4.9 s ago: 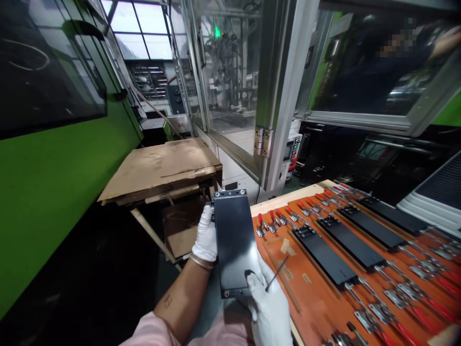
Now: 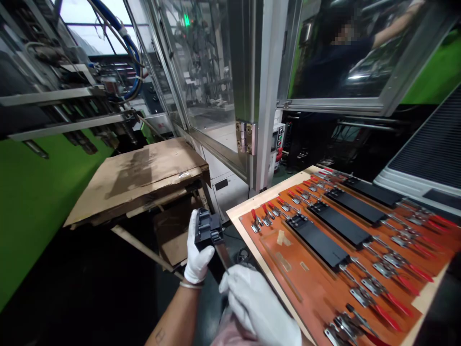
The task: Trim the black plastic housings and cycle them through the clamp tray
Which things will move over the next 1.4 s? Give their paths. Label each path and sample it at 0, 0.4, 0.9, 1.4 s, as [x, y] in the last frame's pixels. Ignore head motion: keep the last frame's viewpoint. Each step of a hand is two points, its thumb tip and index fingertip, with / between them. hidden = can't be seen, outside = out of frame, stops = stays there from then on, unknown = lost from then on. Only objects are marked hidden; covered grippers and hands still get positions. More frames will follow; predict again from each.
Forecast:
black plastic housing: [211, 234] [210, 232] [214, 235] [224, 241]
thin metal trimming tool: [224, 263] [235, 254] [239, 257] [246, 240]
left hand: [210, 247]/[195, 212] [215, 245]/[195, 211] [224, 249]/[207, 217] [223, 263]/[212, 219]
right hand: [231, 264]/[224, 285] [238, 268]/[231, 280] [251, 271]/[247, 278] [242, 249]/[242, 272]

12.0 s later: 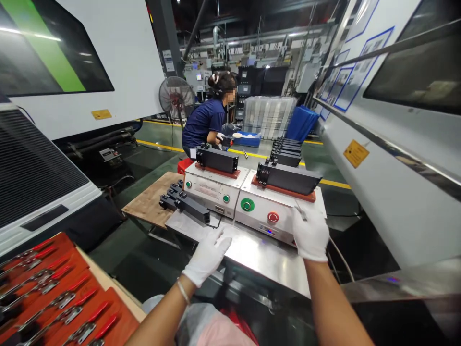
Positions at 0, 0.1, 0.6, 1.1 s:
left hand: [229, 237]/[226, 225] [242, 235]/[237, 220] [254, 221]/[248, 206] [239, 286]/[241, 282]
right hand: [294, 204]/[293, 201] [304, 223]/[306, 221] [307, 226]/[307, 232] [240, 236]/[235, 231]

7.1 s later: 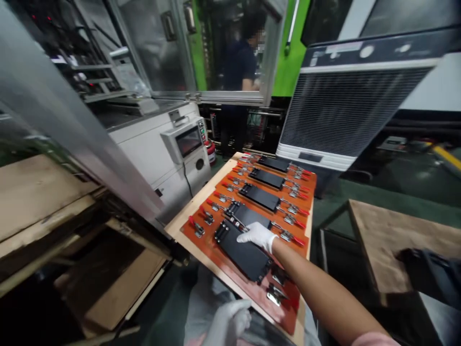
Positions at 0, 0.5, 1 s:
black plastic housing: [243, 252] [234, 254] [234, 253]
left hand: [247, 307]/[251, 303] [232, 289]/[236, 284] [239, 296]/[244, 292]
right hand: [235, 241]/[246, 238] [227, 246]/[235, 246] [229, 243]/[229, 240]

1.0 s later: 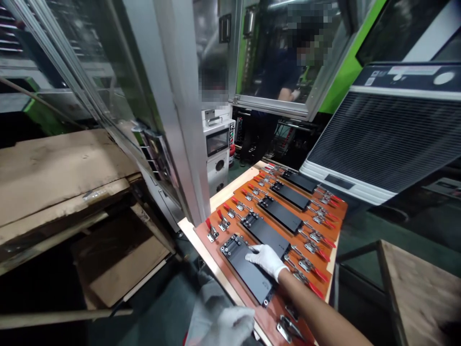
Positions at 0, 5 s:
right hand: [244, 257]/[244, 253] [331, 191]/[329, 198]

